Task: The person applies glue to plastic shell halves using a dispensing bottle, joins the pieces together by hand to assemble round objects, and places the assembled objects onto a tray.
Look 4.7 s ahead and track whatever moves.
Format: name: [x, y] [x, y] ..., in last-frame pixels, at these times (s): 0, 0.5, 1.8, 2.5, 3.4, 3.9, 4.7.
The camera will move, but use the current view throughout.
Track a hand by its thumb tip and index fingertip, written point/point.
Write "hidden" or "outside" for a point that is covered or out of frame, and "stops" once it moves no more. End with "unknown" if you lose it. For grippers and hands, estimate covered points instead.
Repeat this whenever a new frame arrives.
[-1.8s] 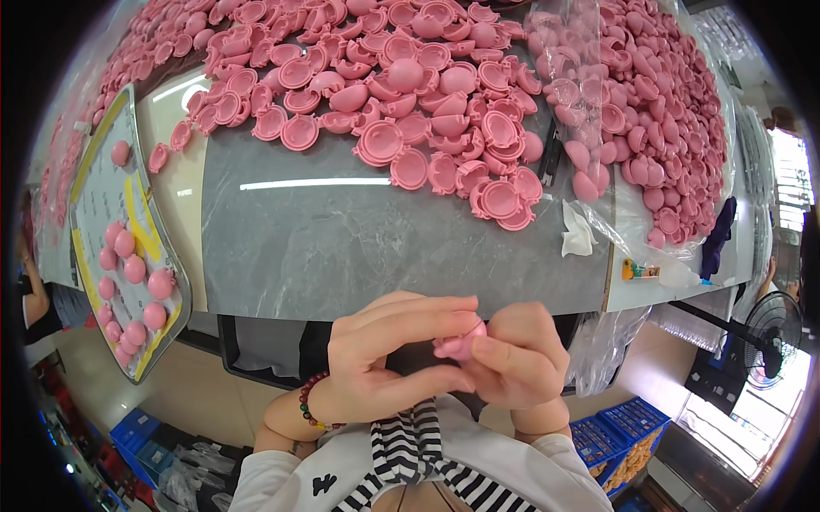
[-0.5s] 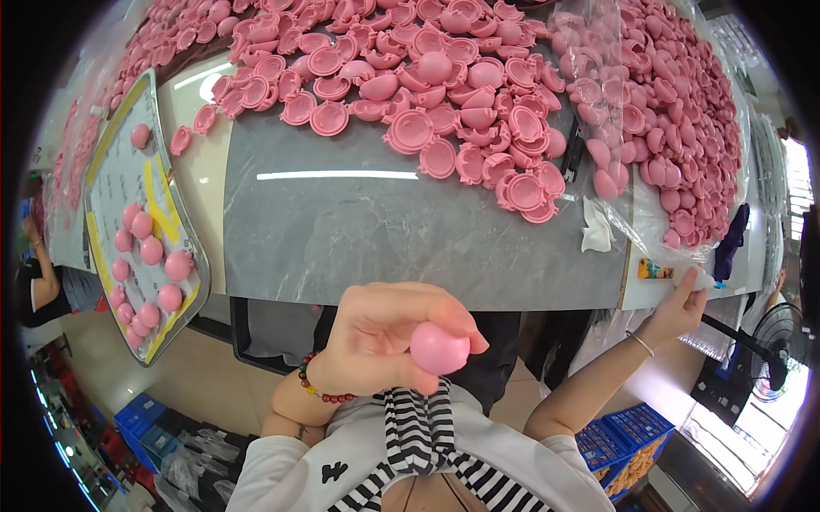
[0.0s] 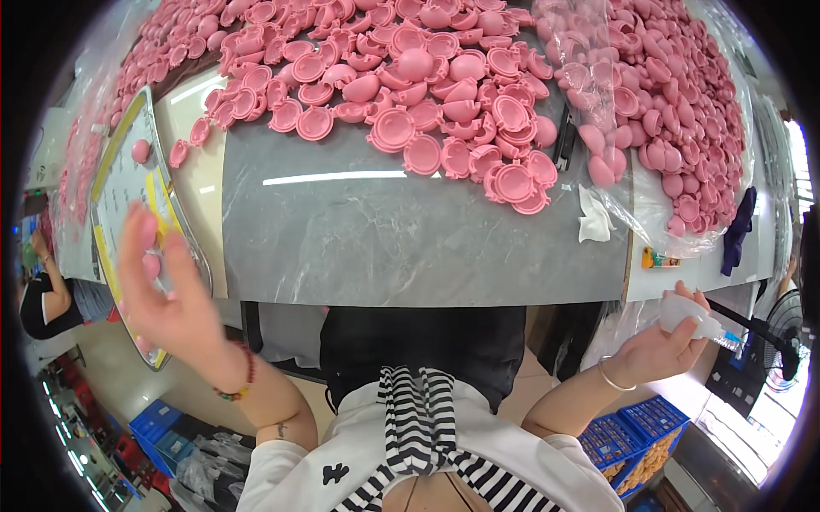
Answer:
glue bottle with blue nozzle: [689, 317] [629, 330] [571, 426] [559, 414] [665, 329] [698, 254] [695, 262]
pink plastic ball: [146, 228] [152, 208] stops
pink rimmed shell half: [392, 128] [420, 205] [465, 333] [465, 336] [459, 353] [452, 363] [454, 344]
left hand: [169, 236]/[146, 213] [401, 233]/[421, 200] [450, 372]/[448, 303] [448, 371]/[449, 306] [446, 374]/[455, 331] [414, 375]/[472, 328] [445, 380]/[450, 314]
right hand: [696, 317]/[699, 296] [634, 346]/[625, 302] [545, 496]/[556, 380] [532, 489]/[547, 367] [662, 348]/[695, 310] [691, 251]/[715, 259] [638, 177]/[650, 173]

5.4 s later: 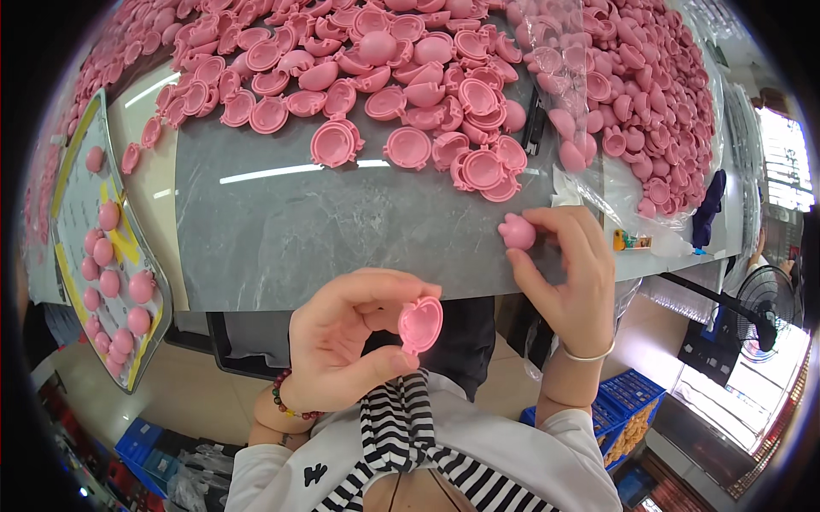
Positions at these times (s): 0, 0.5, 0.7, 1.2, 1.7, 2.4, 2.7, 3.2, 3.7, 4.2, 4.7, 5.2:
glue bottle with blue nozzle: [671, 243] [671, 243] [671, 243] [671, 243] [671, 243] [671, 243] [671, 243] [671, 243] [671, 273] [607, 321] [532, 345] [580, 397]
pink rimmed shell half: [420, 324] [443, 331] [445, 331] [456, 327] [445, 327] [449, 344] [443, 338] [395, 333] [109, 286] [109, 262] stops
pink domed shell half: [516, 232] [464, 323] [465, 323] [472, 321] [457, 323] [458, 341] [448, 336] [395, 333] [109, 286] [109, 262] stops
pink rimmed shell half: [334, 143] [334, 143] [334, 143] [334, 143] [334, 143] [334, 143] [334, 143] [334, 143] [334, 143] [349, 211] [453, 325] [445, 326]
left hand: [417, 361]/[412, 290] [440, 358]/[444, 297] [442, 355]/[446, 302] [455, 353]/[455, 297] [454, 351]/[449, 297] [466, 390]/[461, 319] [460, 386]/[461, 307] [366, 373]/[435, 298] [116, 260]/[97, 235] [344, 247]/[343, 228] [444, 361]/[448, 324] [428, 358]/[432, 290]
right hand: [525, 253]/[539, 215] [458, 330]/[473, 296] [454, 336]/[468, 298] [458, 338]/[480, 302] [453, 338]/[477, 332] [453, 349]/[479, 346] [471, 351]/[499, 350] [678, 255]/[692, 257] [674, 264]/[670, 246] [602, 339]/[593, 285] [516, 383]/[484, 318] [558, 474]/[562, 359]

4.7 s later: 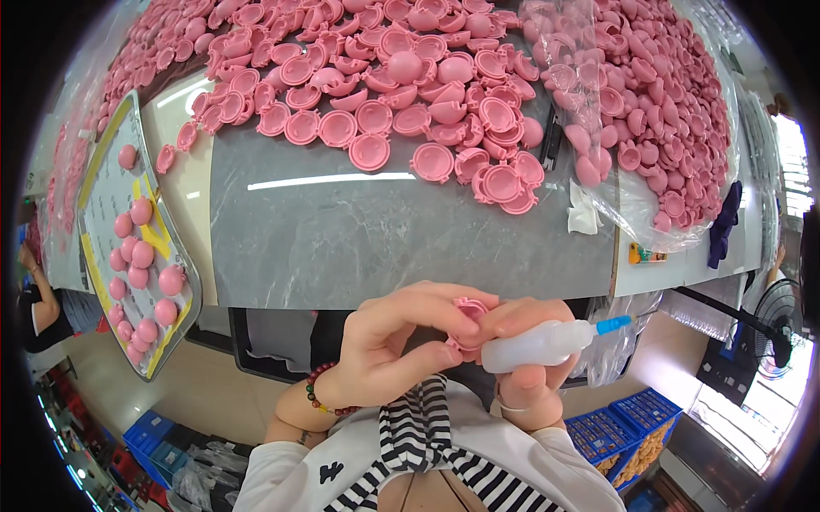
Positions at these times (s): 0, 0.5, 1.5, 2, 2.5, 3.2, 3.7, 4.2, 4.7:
glue bottle with blue nozzle: [541, 346] [586, 394] [571, 394] [551, 393] [691, 257] stops
pink rimmed shell half: [469, 325] [461, 327] [457, 335] [446, 329] [439, 346] [469, 345] [448, 333] [459, 331] [467, 333]
pink domed shell half: hidden hidden hidden hidden hidden [643, 155] [566, 264] [482, 328] [477, 329]
left hand: [460, 362]/[466, 326] [445, 359]/[451, 294] [444, 373]/[449, 307] [451, 356]/[444, 312] [416, 364]/[434, 305] [466, 382]/[462, 321] [444, 368]/[435, 303] [456, 357]/[459, 300] [474, 384]/[479, 295]
right hand: [526, 383]/[499, 322] [563, 475]/[571, 361] [557, 472]/[556, 345] [546, 466]/[545, 345] [696, 261]/[708, 264] [639, 175]/[659, 153] [559, 279]/[578, 245] [481, 343]/[489, 302] [467, 343]/[482, 310]

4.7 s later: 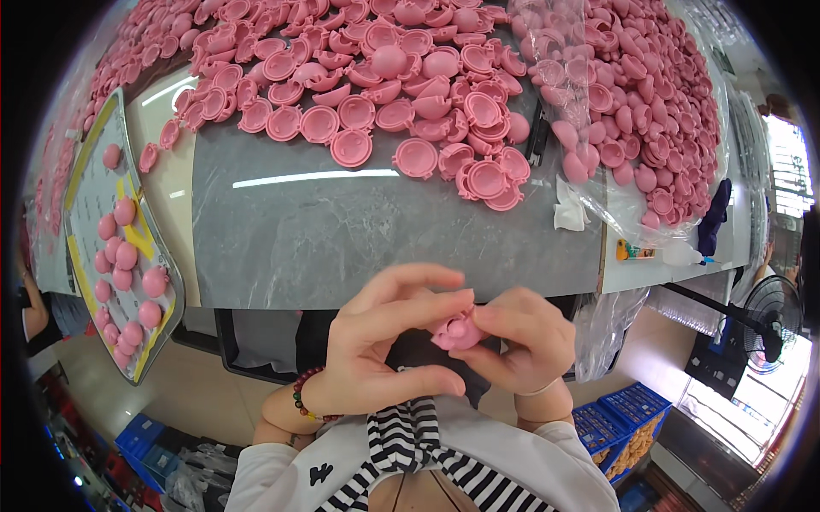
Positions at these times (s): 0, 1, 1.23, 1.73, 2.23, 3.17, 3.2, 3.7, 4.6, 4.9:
glue bottle with blue nozzle: [680, 255] [680, 255] [676, 253] [691, 313] [637, 323] [576, 400] [571, 405] [549, 415] [551, 406] [563, 404]
pink rimmed shell half: [452, 333] [389, 335] [382, 343] [115, 266] [135, 293] stops
pink domed shell half: [463, 329] [389, 335] [382, 343] [115, 266] [135, 293] stops
pink rimmed shell half: [351, 147] [351, 147] [351, 147] [351, 147] [341, 172] [451, 334] [451, 337] [454, 338] [446, 345] [446, 339]
left hand: [460, 385]/[463, 294] [340, 386]/[412, 299] [348, 398]/[404, 331] [122, 250]/[107, 241] [346, 200]/[347, 167] [452, 374]/[450, 296] [450, 372]/[437, 293] [446, 386]/[424, 316] [443, 378]/[442, 322] [451, 366]/[448, 327]
right hand: [452, 342]/[467, 310] [688, 262]/[703, 265] [677, 244]/[685, 241] [698, 309]/[696, 290] [631, 334]/[631, 283] [550, 459]/[566, 368] [540, 473]/[557, 379] [536, 484]/[530, 379] [543, 477]/[538, 364] [559, 469]/[559, 367]

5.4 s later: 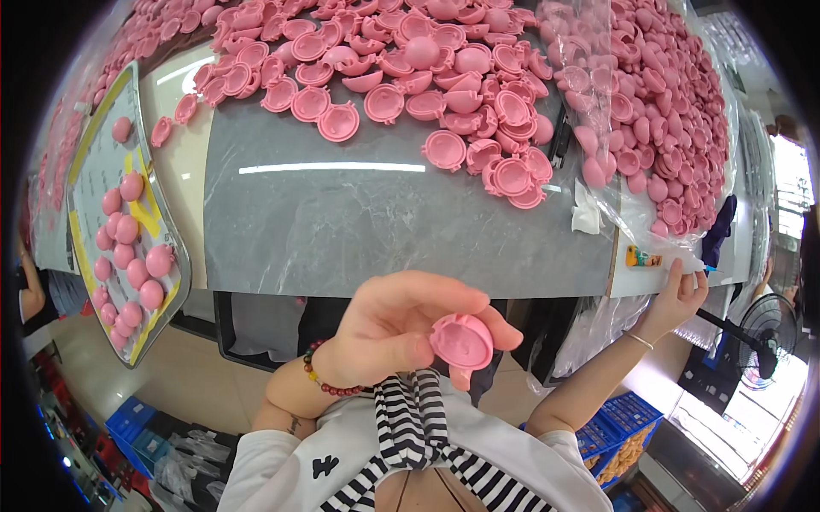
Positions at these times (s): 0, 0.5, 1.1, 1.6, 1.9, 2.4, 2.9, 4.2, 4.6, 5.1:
glue bottle with blue nozzle: [682, 261] [687, 264] [687, 264] [687, 264] [687, 264] [687, 264] [687, 264] [589, 336] [551, 337] [589, 319]
pink rimmed shell half: [461, 342] [472, 331] [469, 331] [487, 343] [490, 326] [491, 326] [432, 322] [147, 220] stops
pink domed shell half: [637, 182] [637, 182] [663, 193] [504, 338] [504, 315] [501, 323] [432, 322] [147, 220] stops
pink rimmed shell half: [338, 122] [338, 122] [338, 122] [338, 122] [338, 122] [338, 122] [338, 122] [465, 263] [484, 317] [476, 331]
left hand: [431, 361]/[469, 296] [451, 375]/[472, 295] [453, 371]/[466, 292] [477, 363]/[496, 309] [485, 368]/[495, 291] [503, 355]/[505, 293] [347, 363]/[467, 249] [452, 296]/[470, 274] [466, 336]/[464, 322] [458, 392]/[468, 303]
right hand: [678, 260]/[695, 265] [626, 199]/[637, 172] [646, 232]/[659, 211] [500, 352]/[517, 335] [502, 335]/[513, 323] [487, 329]/[516, 329] [690, 275]/[708, 293] [588, 381]/[559, 312] [534, 376]/[513, 316] [602, 348]/[577, 282]

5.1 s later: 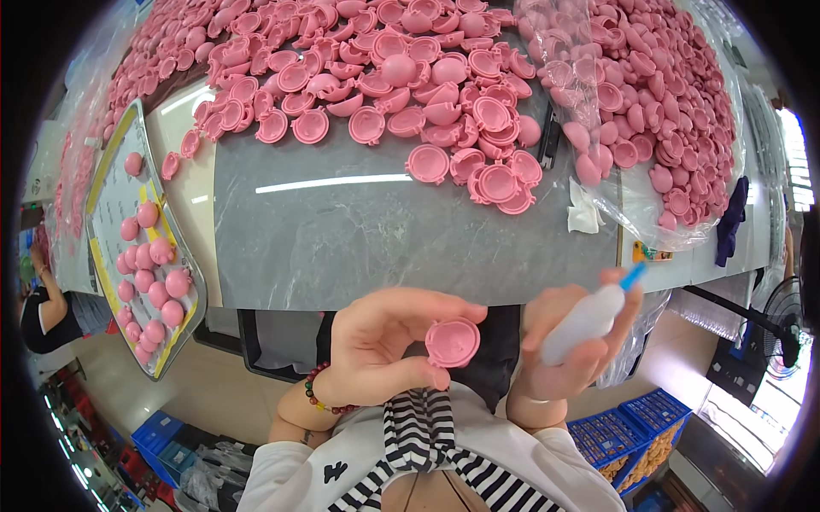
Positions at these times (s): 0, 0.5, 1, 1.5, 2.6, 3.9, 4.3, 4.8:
glue bottle with blue nozzle: [584, 324] [565, 409] [565, 402] [563, 392] [690, 258] stops
pink rimmed shell half: [452, 342] [457, 331] [457, 330] [454, 335] [436, 349] [460, 338] [471, 337] [473, 333]
left hand: [446, 400]/[456, 314] [440, 367]/[439, 299] [440, 369]/[439, 299] [446, 370]/[446, 307] [426, 373]/[447, 304] [457, 358]/[459, 307] [470, 361]/[473, 311] [471, 353]/[472, 306]
right hand: [595, 354]/[573, 286] [542, 491]/[554, 367] [547, 486]/[546, 365] [555, 474]/[550, 345] [715, 275]/[732, 294] [470, 347]/[484, 306] [478, 352]/[498, 312] [477, 339]/[494, 306]

